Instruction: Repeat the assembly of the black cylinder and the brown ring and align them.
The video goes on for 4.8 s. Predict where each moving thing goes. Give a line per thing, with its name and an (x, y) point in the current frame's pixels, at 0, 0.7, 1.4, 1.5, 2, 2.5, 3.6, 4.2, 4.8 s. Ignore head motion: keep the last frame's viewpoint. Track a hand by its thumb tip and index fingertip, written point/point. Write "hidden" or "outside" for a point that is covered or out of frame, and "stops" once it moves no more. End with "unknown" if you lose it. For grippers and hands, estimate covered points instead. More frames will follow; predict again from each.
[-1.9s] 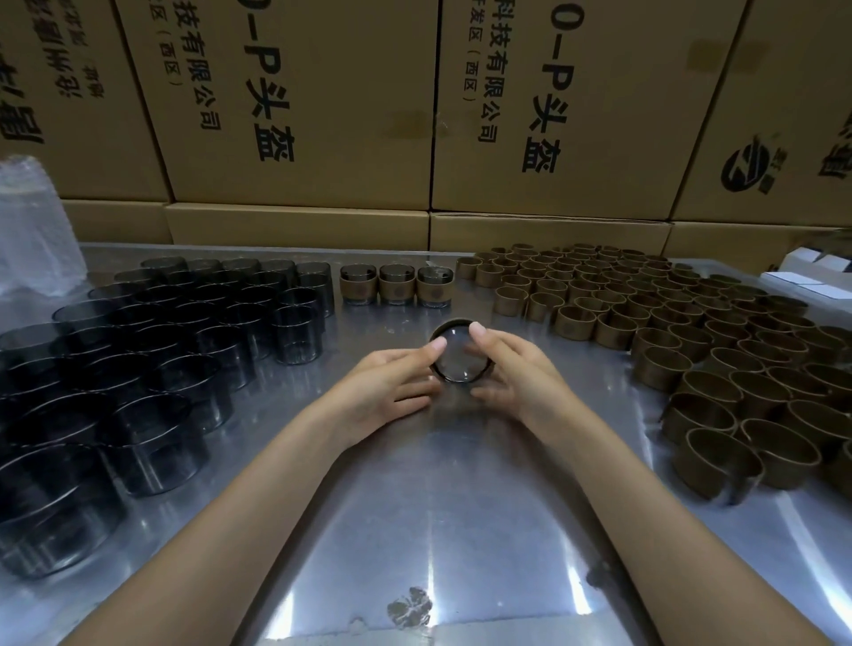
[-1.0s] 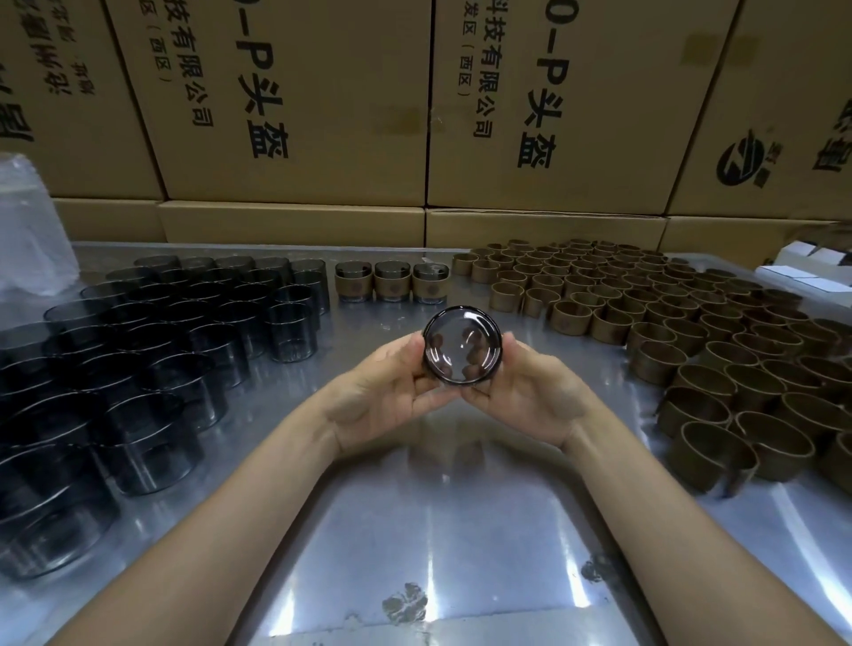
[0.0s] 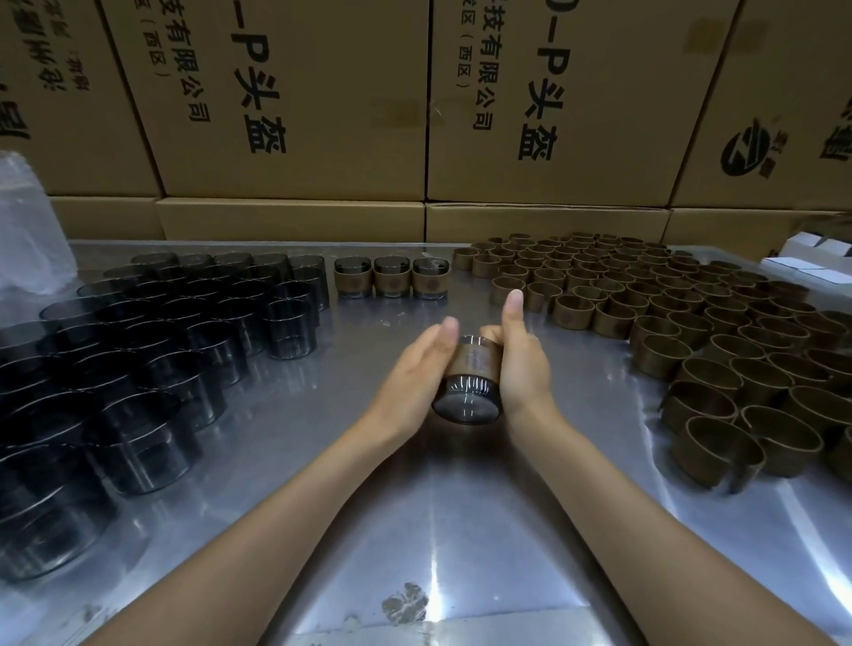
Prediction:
black translucent cylinder: (467, 386) (478, 307) (478, 283) (478, 283) (468, 277) stops
brown ring: (471, 362) (480, 309) (480, 286) (480, 287) (468, 282) stops
black translucent cylinder: (289, 328) (289, 328) (289, 328) (289, 328) (289, 328) (361, 334) (453, 352) (459, 357) (458, 359)
brown ring: (507, 289) (507, 289) (507, 289) (507, 289) (507, 289) (507, 289) (507, 289) (513, 291) (515, 318)
left hand: (464, 321)/(463, 358) (482, 317)/(475, 307) (480, 282)/(471, 271) (481, 281)/(472, 270) (392, 315)/(372, 285) (399, 344)/(411, 307) (414, 364)/(441, 339) (418, 356)/(445, 339) (420, 308)/(434, 328)
right hand: (511, 289)/(486, 348) (484, 338)/(479, 332) (468, 343)/(463, 341) (468, 345)/(463, 339) (467, 351)/(458, 347) (456, 355)/(457, 345) (505, 318)/(510, 305) (507, 301)/(516, 299) (538, 323)/(523, 319)

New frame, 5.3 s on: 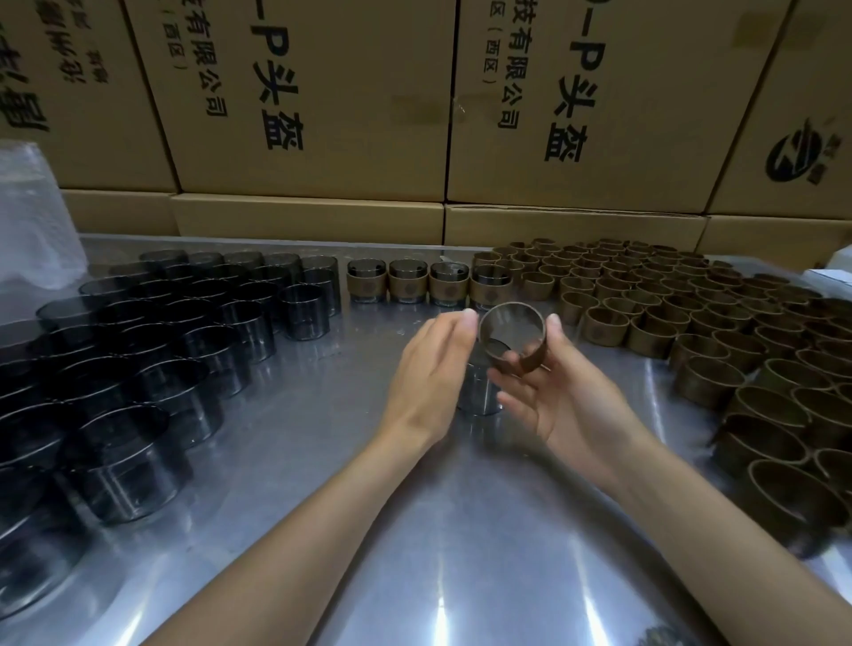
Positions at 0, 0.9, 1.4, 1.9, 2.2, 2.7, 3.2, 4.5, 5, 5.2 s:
black translucent cylinder: (481, 382) (478, 378) (479, 375) (495, 362) (494, 372) (495, 365) (494, 355) (501, 386) (532, 329) (536, 305)
brown ring: (513, 337) (486, 342) (483, 339) (499, 334) (500, 342) (500, 348) (495, 349) (493, 380) (530, 334) (535, 311)
left hand: (467, 311)/(486, 330) (466, 323)/(473, 324) (461, 330)/(485, 336) (481, 330)/(500, 330) (490, 346)/(508, 346) (480, 345)/(493, 341) (476, 354)/(472, 335) (513, 410)/(514, 341) (503, 412)/(480, 333) (501, 410)/(486, 343)
right hand: (548, 316)/(519, 346) (508, 339)/(481, 332) (503, 343)/(484, 339) (519, 338)/(503, 325) (522, 341)/(494, 330) (528, 348)/(513, 324) (523, 343)/(490, 346) (501, 373)/(499, 367) (522, 339)/(556, 302) (529, 310)/(564, 283)

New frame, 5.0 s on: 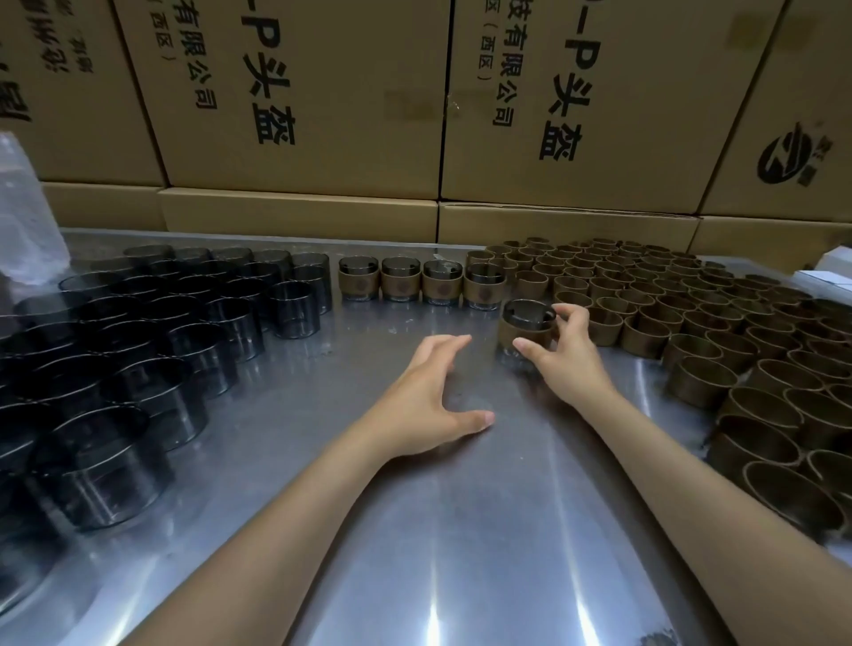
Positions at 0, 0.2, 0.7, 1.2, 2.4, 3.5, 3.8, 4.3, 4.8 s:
black translucent cylinder: (526, 329) (530, 305) (529, 292) stops
brown ring: (524, 334) (529, 310) (527, 299) stops
black translucent cylinder: (162, 401) (162, 401) (162, 401) (162, 401) (395, 391) (475, 403) (475, 403) (475, 403) (477, 413)
brown ring: (603, 326) (603, 326) (603, 326) (603, 326) (603, 326) (603, 326) (605, 329) (582, 332) (479, 372)
left hand: (497, 414)/(473, 332) (495, 411)/(479, 343) (496, 411)/(485, 347) (490, 406)/(482, 351) (448, 415)/(479, 360) (403, 396)/(437, 369) (401, 397)/(438, 375) (405, 391)/(439, 374) (493, 370)/(500, 354)
right hand: (516, 340)/(551, 302) (523, 310)/(559, 283) (532, 298)/(561, 278) (532, 320)/(555, 293) (453, 441)/(466, 394) (581, 344)/(587, 338) (592, 350)/(588, 331) (560, 323)/(573, 308) (509, 338)/(469, 332)

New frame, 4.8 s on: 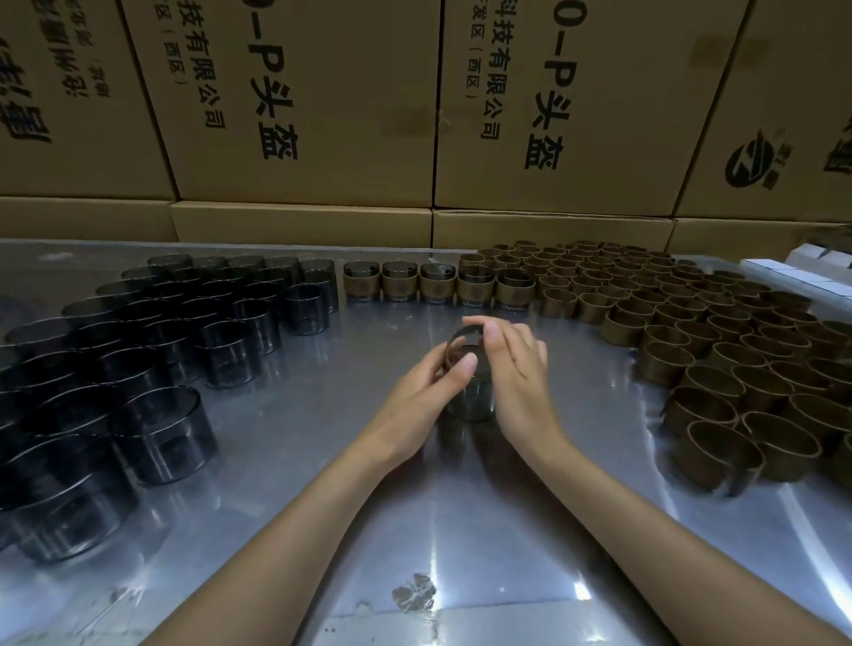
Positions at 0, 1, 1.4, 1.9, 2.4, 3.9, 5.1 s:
black translucent cylinder: (469, 386) (460, 377) (462, 366) (483, 361) (486, 359) (367, 291) (363, 294)
brown ring: (469, 346) (464, 351) (462, 354) (484, 360) (486, 362) (372, 297) (363, 301)
black translucent cylinder: (229, 353) (229, 353) (229, 353) (229, 353) (229, 353) (229, 353) (423, 361)
left hand: (480, 347)/(488, 338) (438, 346)/(457, 353) (440, 354)/(436, 337) (462, 367)/(492, 365) (452, 369)/(496, 361) (368, 309)/(359, 285) (429, 367)/(461, 330)
right hand: (494, 324)/(461, 320) (475, 352)/(459, 338) (473, 355)/(459, 352) (527, 361)/(477, 362) (523, 349)/(472, 347) (449, 366)/(452, 346) (436, 391)/(448, 347)

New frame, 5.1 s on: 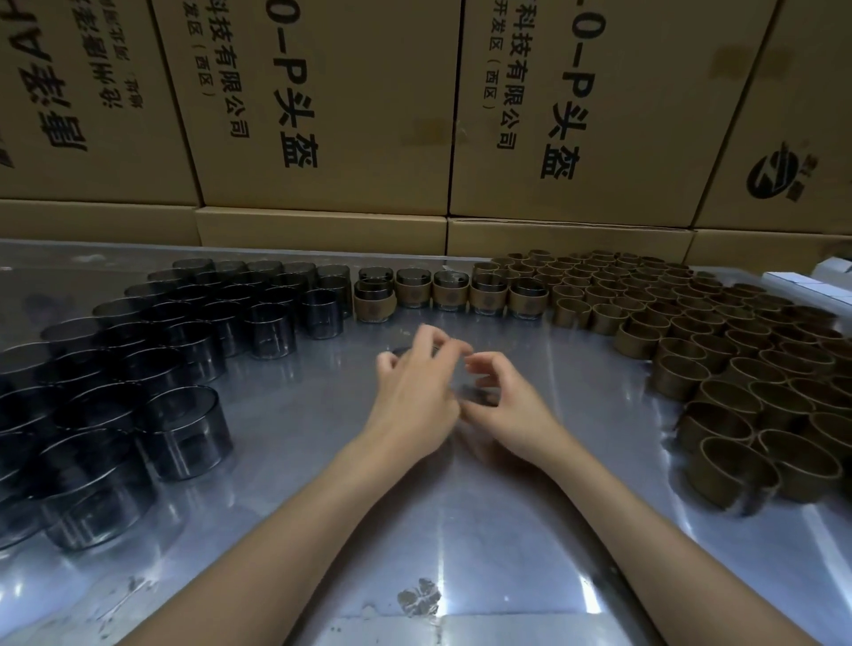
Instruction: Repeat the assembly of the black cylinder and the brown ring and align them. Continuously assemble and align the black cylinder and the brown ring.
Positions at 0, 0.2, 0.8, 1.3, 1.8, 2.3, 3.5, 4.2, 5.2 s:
black translucent cylinder: (433, 369) (480, 390) (481, 380) (486, 392) (486, 392) (486, 392) (481, 387) (474, 381) (504, 363)
brown ring: (679, 377) (679, 377) (679, 377) (682, 374) (549, 329) (527, 375) (485, 351) (480, 353) (500, 362)
left hand: (439, 375)/(472, 338) (468, 365)/(510, 338) (429, 375)/(453, 362) (416, 373)/(442, 363) (440, 340)/(447, 321) (506, 346)/(517, 316) (472, 350)/(484, 346) (457, 348)/(487, 358) (470, 354)/(502, 363)
right hand: (446, 398)/(459, 355) (440, 414)/(453, 369) (453, 389)/(478, 348) (617, 384)/(652, 371) (539, 317)/(543, 294) (530, 309)/(506, 319) (491, 346)/(479, 341) (491, 361)/(470, 351) (545, 360)/(497, 355)

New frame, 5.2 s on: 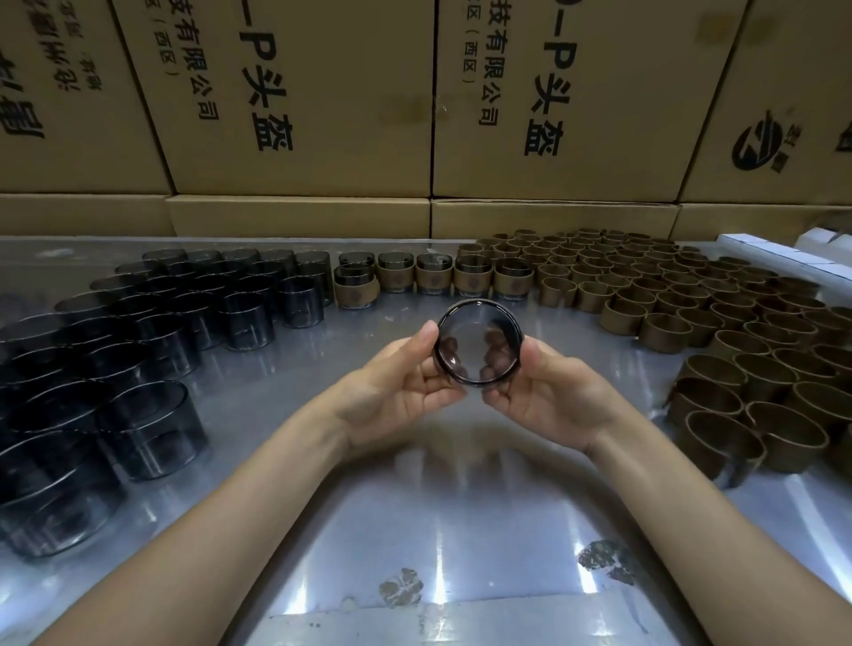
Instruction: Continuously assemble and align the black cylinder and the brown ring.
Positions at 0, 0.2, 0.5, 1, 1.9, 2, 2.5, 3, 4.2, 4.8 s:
black translucent cylinder: (478, 342) (483, 346) (471, 374) (478, 381) (399, 284) (400, 283) (393, 286) stops
brown ring: (478, 342) (483, 348) (470, 349) (478, 383) (405, 292) (404, 291) (393, 293) stops
black translucent cylinder: (154, 429) (154, 429) (154, 429) (154, 429) (154, 429) (154, 429) (154, 429) (154, 429) (458, 339) (468, 374)
left hand: (447, 336)/(482, 344) (442, 343)/(486, 350) (429, 290)/(468, 350) (499, 398)/(474, 369) (405, 297)/(397, 279) (402, 298)/(393, 276) (372, 333)/(360, 296) (325, 393)/(279, 355) (424, 317)/(447, 305) (422, 365)/(438, 364)
right hand: (524, 338)/(476, 336) (518, 335)/(473, 330) (501, 297)/(454, 342) (505, 310)/(492, 367) (484, 327)/(476, 340) (484, 327)/(476, 340) (486, 325)/(477, 340) (486, 331)/(480, 339) (439, 361)/(458, 328) (541, 331)/(594, 318)

